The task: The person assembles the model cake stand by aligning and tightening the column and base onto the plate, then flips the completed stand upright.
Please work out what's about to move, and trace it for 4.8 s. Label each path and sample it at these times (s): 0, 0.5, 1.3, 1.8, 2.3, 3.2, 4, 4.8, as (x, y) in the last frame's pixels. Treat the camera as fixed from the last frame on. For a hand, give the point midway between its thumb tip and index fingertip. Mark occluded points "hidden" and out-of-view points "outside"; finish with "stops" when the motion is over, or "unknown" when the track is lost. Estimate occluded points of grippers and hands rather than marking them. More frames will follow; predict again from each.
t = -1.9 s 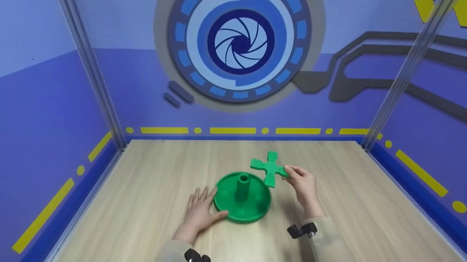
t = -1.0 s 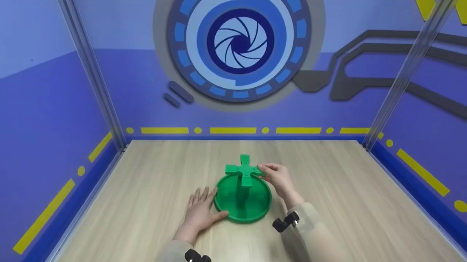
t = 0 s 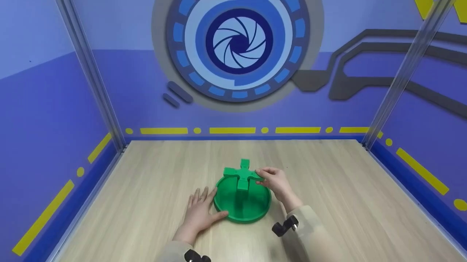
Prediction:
right hand: (258, 174) (258, 177) (253, 182) (265, 171) (260, 170) (259, 180) (252, 187) (267, 168)

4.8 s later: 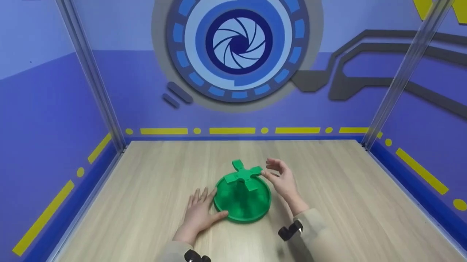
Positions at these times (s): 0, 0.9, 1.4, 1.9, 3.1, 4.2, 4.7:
right hand: (267, 168) (260, 175) (259, 180) (254, 185) (263, 169) (259, 179) (257, 183)

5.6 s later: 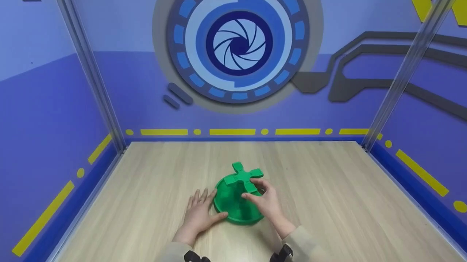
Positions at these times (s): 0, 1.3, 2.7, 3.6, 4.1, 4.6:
right hand: (249, 189) (259, 173) (257, 186) (248, 190) (257, 185) (264, 172)

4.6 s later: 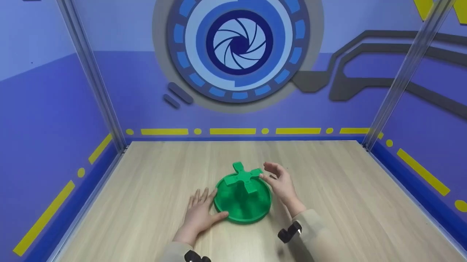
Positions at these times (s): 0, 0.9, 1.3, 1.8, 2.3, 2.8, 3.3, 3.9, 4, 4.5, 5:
right hand: (265, 171) (261, 177) (259, 181) (258, 184) (254, 188) (250, 190) (252, 189) (262, 173) (260, 173) (260, 175) (260, 179)

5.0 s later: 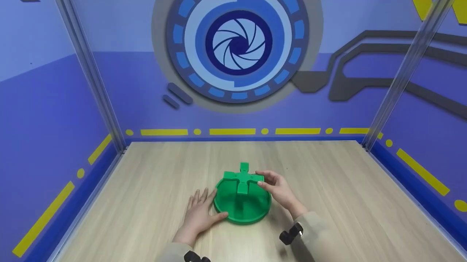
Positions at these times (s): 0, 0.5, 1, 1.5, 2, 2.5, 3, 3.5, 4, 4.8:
right hand: (259, 180) (258, 183) (256, 187) (254, 188) (254, 189) (254, 189) (254, 189) (259, 186) (269, 197) (268, 205)

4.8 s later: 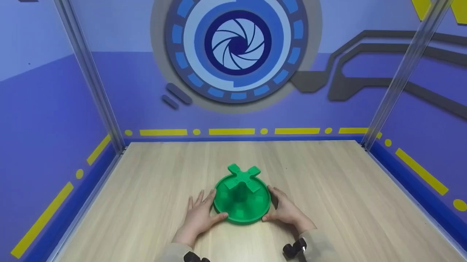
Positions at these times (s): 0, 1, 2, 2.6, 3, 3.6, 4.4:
green cross-shaped base: (243, 177) (243, 177) (242, 163) (239, 157) (239, 157) hidden hidden
green round plate with column: (242, 199) (241, 200) (241, 192) (242, 188) (242, 184) (242, 181) (244, 180)
left hand: (224, 204) (224, 206) (215, 194) (215, 191) (217, 187) (216, 178) (218, 179)
right hand: (267, 205) (266, 205) (267, 196) (271, 188) (273, 186) (274, 177) (275, 176)

